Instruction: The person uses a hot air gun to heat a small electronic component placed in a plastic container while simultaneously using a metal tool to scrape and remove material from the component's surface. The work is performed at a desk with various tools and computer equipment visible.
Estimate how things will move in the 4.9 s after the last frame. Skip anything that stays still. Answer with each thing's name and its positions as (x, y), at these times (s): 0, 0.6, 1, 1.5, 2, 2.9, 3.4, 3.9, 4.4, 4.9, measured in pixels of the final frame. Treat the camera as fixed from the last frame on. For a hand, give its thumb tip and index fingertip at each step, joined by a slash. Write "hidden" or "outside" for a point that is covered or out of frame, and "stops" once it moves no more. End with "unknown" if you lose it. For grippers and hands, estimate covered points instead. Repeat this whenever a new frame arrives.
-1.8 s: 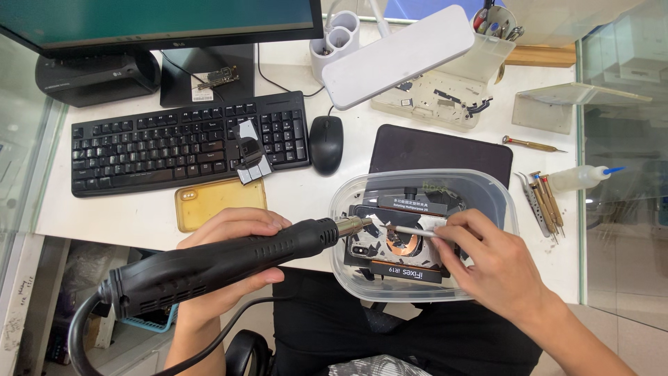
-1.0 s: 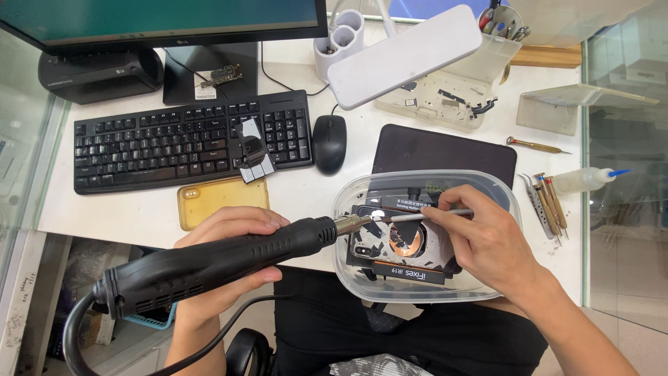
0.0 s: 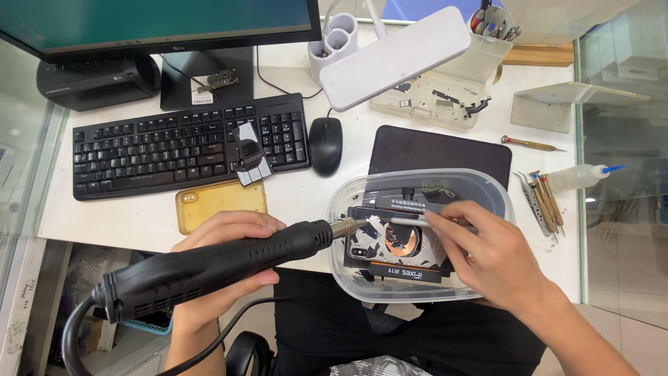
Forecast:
metal scraping knife: (419, 222) (421, 245) (419, 247) (416, 239) (424, 239) (413, 254) (397, 251) (398, 245) (416, 231) (413, 233)
right hand: (443, 234)/(429, 214) (440, 264)/(438, 248) (436, 266)/(429, 248) (426, 254)/(423, 237) (442, 252)/(438, 237) (425, 264)/(417, 247) (408, 257)/(403, 239) (414, 256)/(409, 238) (426, 249)/(423, 233) (426, 250)/(424, 233)

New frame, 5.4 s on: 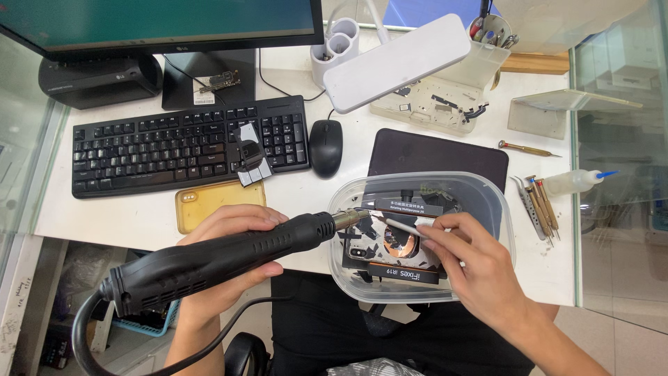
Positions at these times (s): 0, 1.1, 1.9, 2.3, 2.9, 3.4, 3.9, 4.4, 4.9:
black hot air gun: (224, 258) (226, 258) (227, 253) (224, 257) (230, 256) (238, 261) (242, 258) stops
metal scraping knife: (413, 231) (417, 218) (416, 218) (457, 241) (453, 240) (444, 237) (456, 231) (450, 230) (442, 231)
left hand: (289, 265)/(271, 226) (289, 265)/(273, 226) (289, 264)/(272, 226) (289, 266)/(272, 225) (291, 266)/(276, 225) (300, 273)/(285, 230) stops
right hand: (431, 246)/(421, 228) (446, 230)/(420, 213) (451, 232)/(416, 215) (483, 257)/(456, 231) (477, 257)/(449, 232) (474, 253)/(446, 231) (484, 253)/(460, 224) (477, 254)/(450, 225) (463, 253)/(445, 229)

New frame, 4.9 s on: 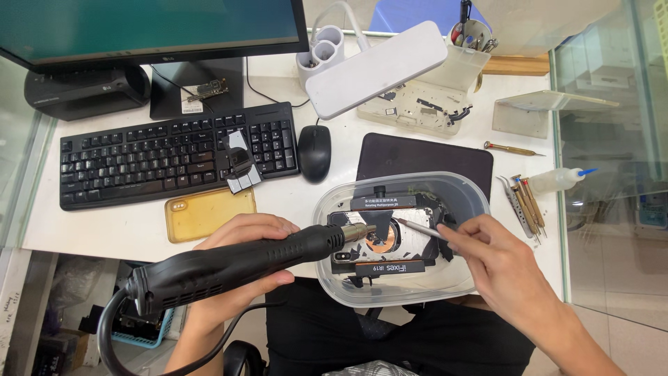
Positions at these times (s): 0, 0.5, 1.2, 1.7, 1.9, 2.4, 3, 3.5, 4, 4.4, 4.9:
black hot air gun: (239, 265) (240, 261) (241, 260) (239, 260) (237, 261) (235, 262) (220, 257) (222, 268) (221, 266) (218, 266) (211, 266)
metal scraping knife: (433, 232) (430, 233) (426, 229) (422, 227) (421, 228) (423, 228) (424, 220) (426, 218) (419, 220) (418, 203) (402, 233)
left hand: (298, 276)/(285, 235) (298, 274)/(285, 235) (297, 274)/(283, 235) (295, 273)/(281, 234) (294, 274)/(279, 235) (293, 274)/(279, 235) (281, 265)/(264, 227) (281, 275)/(265, 232) (280, 272)/(265, 232) (280, 271)/(262, 229) (271, 272)/(255, 229)
right hand: (454, 252)/(436, 229) (448, 247)/(439, 234) (445, 237)/(441, 228) (436, 232)/(438, 230) (438, 234)/(437, 228) (437, 235)/(439, 231) (442, 226)/(441, 219) (445, 225)/(446, 220) (434, 223)/(432, 216) (434, 212)/(433, 203) (412, 240)/(411, 230)

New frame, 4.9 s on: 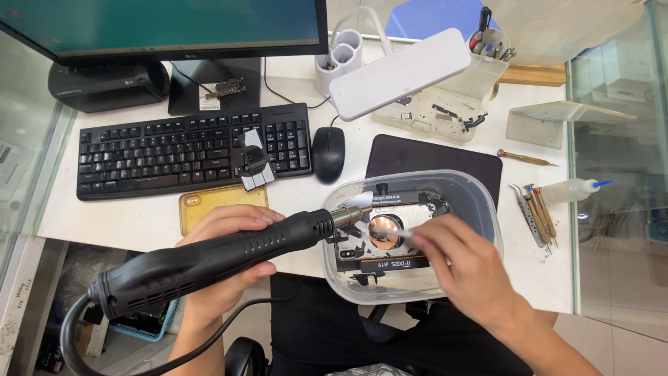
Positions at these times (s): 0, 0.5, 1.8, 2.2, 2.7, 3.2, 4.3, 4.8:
black hot air gun: (220, 257) (218, 258) (217, 265) (220, 269) (214, 272) (217, 267) (231, 258) (240, 255)
metal scraping knife: (409, 236) (406, 210) (399, 228) (392, 215) (396, 220) (397, 208) (575, 265) (455, 265)
clear plastic container: (412, 237) (412, 237) (412, 237) (412, 237) (412, 237) (412, 237) (442, 259) (440, 258)
phone clamped in repair fixture: (388, 231) (388, 231) (388, 231) (388, 231) (388, 231) (388, 231) (419, 249) (417, 249)
left hand: (278, 266)/(264, 223) (277, 265)/(263, 222) (280, 269)/(264, 228) (283, 272)/(263, 233) (278, 272)/(255, 232) (280, 272)/(260, 233) (285, 271)/(273, 229) (295, 270)/(284, 228)
right hand: (419, 244)/(418, 234) (429, 217)/(428, 210) (419, 234)/(415, 223) (407, 218)/(405, 210) (411, 223)/(407, 214) (427, 210)/(405, 201) (524, 283)/(539, 253) (474, 279)/(475, 258)

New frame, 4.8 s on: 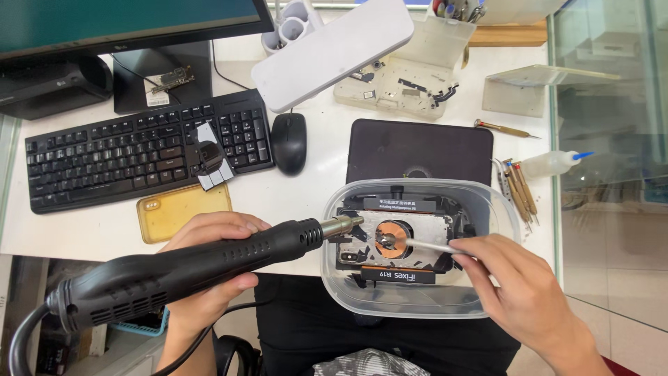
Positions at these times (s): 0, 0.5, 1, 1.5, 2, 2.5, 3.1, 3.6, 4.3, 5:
metal scraping knife: (438, 248) (428, 227) (441, 236) (414, 226) (409, 214) (406, 208) (412, 211) (413, 214) (411, 223) (403, 225)
right hand: (459, 260)/(459, 238) (449, 240)/(447, 223) (467, 246)/(460, 231) (439, 237)/(434, 222) (445, 216)/(424, 205) (442, 210)/(416, 200) (441, 216)/(414, 205) (441, 223)/(416, 209) (443, 235)/(418, 218) (423, 240)/(413, 224)

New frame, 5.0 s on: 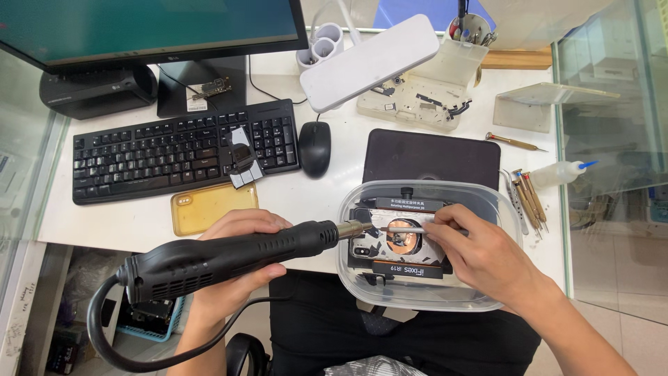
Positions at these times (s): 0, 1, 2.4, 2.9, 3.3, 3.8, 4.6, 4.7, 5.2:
black hot air gun: (234, 256) (231, 256) (218, 258) (219, 257) (221, 258) (219, 259) (211, 260) stops
metal scraping knife: (417, 230) (412, 231) (402, 233) (406, 220) (430, 231) (398, 224) (404, 212) (407, 217) (394, 228)
left hand: (290, 268)/(277, 230) (289, 269)/(275, 230) (277, 268)/(263, 228) (277, 266)/(263, 227) (281, 267)/(265, 228) (277, 270)/(263, 230) (270, 266)/(254, 226) stops
right hand: (436, 244)/(427, 228) (435, 246)/(426, 228) (422, 238)/(417, 231) (427, 230)/(425, 219) (446, 244)/(445, 230) (417, 234)/(413, 224) (422, 224)/(420, 212) (425, 228)/(423, 216) (413, 239)/(410, 225)

